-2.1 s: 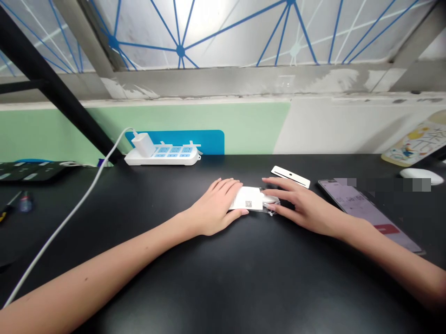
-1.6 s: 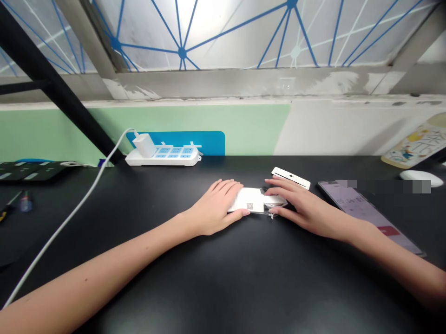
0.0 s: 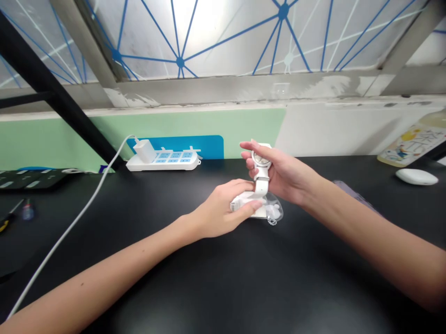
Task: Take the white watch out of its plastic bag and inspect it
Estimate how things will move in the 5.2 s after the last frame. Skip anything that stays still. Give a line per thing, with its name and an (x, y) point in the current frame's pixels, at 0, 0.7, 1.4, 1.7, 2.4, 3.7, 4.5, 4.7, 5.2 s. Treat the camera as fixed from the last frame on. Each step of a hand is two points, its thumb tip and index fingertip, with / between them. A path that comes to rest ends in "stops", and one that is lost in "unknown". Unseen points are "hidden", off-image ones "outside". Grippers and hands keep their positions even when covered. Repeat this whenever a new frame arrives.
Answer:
white wristwatch: (261, 169) (254, 184) (254, 185) (253, 184) (252, 185) (250, 186) (252, 183) stops
clear plastic bag with white card: (256, 208) (242, 195) stops
left hand: (260, 202)/(263, 196) (263, 195)/(281, 204) (260, 199)/(278, 207) (259, 197)/(278, 206) (257, 196)/(277, 208) (257, 197)/(275, 209) (259, 195)/(280, 207) (259, 197)/(283, 213) (263, 200)/(283, 213)
right hand: (250, 142)/(243, 146) (242, 156)/(237, 164) (247, 158)/(230, 167) (246, 158)/(229, 169) (253, 149)/(227, 170) (251, 154)/(226, 170) (248, 149)/(245, 163) (246, 162)/(235, 164) (244, 169)/(229, 165)

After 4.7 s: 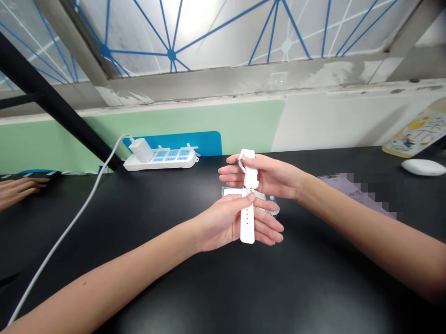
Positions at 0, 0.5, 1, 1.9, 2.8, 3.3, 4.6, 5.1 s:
white wristwatch: (249, 181) (250, 183) (249, 181) (249, 182) (248, 181) (265, 145) (247, 181) (247, 180)
left hand: (256, 195)/(280, 210) (260, 198)/(280, 210) (260, 198)/(272, 200) (259, 199)/(277, 205) (259, 199)/(275, 202) (224, 170)/(261, 186) (257, 191)/(269, 203) (257, 190)/(271, 203)
right hand: (241, 158)/(229, 161) (240, 166)/(224, 162) (238, 171)/(229, 164) (250, 148)/(227, 170) (250, 151)/(226, 167) (273, 119)/(267, 122) (244, 146)/(221, 167) (246, 143)/(223, 168)

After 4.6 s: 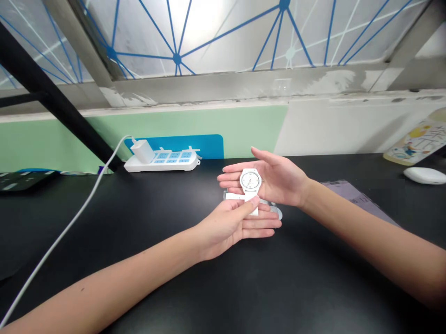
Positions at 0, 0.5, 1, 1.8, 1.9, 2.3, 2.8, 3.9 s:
white wristwatch: (251, 186) (251, 185) (250, 185) (257, 203) (262, 202) (269, 202) (282, 201) (270, 208)
clear plastic bag with white card: (237, 197) (237, 197) (237, 197) (257, 216) (257, 214) (254, 211) stops
left hand: (261, 196)/(273, 209) (261, 195)/(276, 209) (258, 196)/(273, 208) (250, 210)/(259, 193) (258, 221)/(261, 192) (249, 222)/(255, 197) (247, 218)/(252, 197) (249, 223)/(252, 200)
right hand: (248, 150)/(224, 171) (250, 147)/(226, 171) (253, 144)/(227, 169) (285, 216)/(262, 204) (290, 215)/(270, 204) (297, 213)/(278, 203) (303, 212)/(287, 203) (285, 227)/(266, 214)

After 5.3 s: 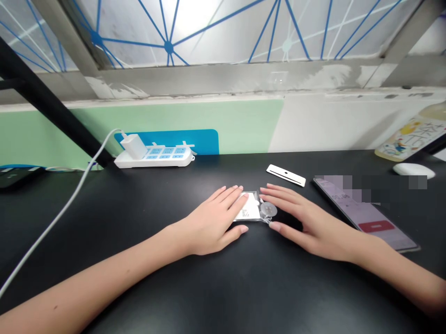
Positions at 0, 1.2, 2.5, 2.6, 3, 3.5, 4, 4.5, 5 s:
white wristwatch: hidden hidden (274, 188) (279, 183) (258, 205) (251, 207) (248, 202) stops
clear plastic bag with white card: (249, 207) (251, 207) (267, 190) (268, 190) (258, 215) (252, 216) (250, 210) stops
left hand: (247, 230)/(248, 197) (244, 221)/(251, 199) (240, 215)/(243, 181) (239, 216)/(243, 181) (248, 242)/(253, 185) (254, 240)/(244, 189) (247, 235)/(242, 186) (247, 231)/(241, 185) (248, 234)/(235, 184)
right hand: (275, 226)/(260, 198) (266, 235)/(252, 201) (292, 192)/(281, 181) (295, 185)/(289, 172) (269, 193)/(259, 184) (265, 234)/(255, 193) (256, 222)/(251, 183) (262, 228)/(252, 184) (263, 230)/(256, 183)

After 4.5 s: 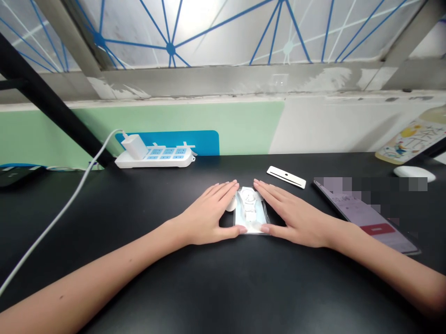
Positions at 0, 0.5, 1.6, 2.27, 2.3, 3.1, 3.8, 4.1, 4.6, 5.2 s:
clear plastic bag with white card: (251, 212) (251, 212) (252, 211) (251, 209) (251, 209) (248, 206) (244, 202) (245, 202) stops
left hand: (247, 232)/(242, 186) (248, 236)/(235, 185) (249, 241)/(236, 185) (248, 233)/(235, 183) (248, 233)/(235, 182) (238, 221)/(236, 181) (239, 213)/(240, 187) (239, 219)/(238, 187) (237, 218)/(232, 185) (238, 221)/(233, 186)
right hand: (262, 230)/(253, 185) (263, 231)/(257, 185) (268, 232)/(260, 183) (261, 223)/(259, 184) (261, 223)/(259, 184) (263, 216)/(257, 186) (266, 214)/(254, 186) (265, 213)/(255, 185) (267, 215)/(260, 182) (272, 218)/(263, 182)

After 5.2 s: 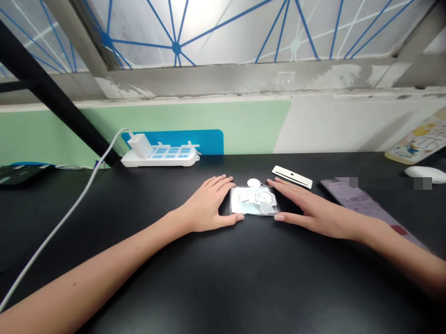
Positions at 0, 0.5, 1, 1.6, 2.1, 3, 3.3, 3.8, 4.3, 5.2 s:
left hand: (244, 220)/(238, 185) (245, 221)/(236, 184) (240, 220)/(235, 185) (242, 211)/(241, 188) (240, 216)/(237, 167) (240, 212)/(243, 186) (241, 214)/(243, 187) (240, 216)/(244, 187) (239, 217)/(243, 189) (241, 215)/(239, 183)
right hand: (279, 218)/(269, 182) (280, 221)/(271, 182) (280, 221)/(272, 181) (281, 211)/(264, 198) (278, 190)/(271, 179) (271, 215)/(260, 187) (270, 214)/(261, 188) (265, 204)/(261, 189) (273, 196)/(256, 184) (273, 203)/(262, 192)

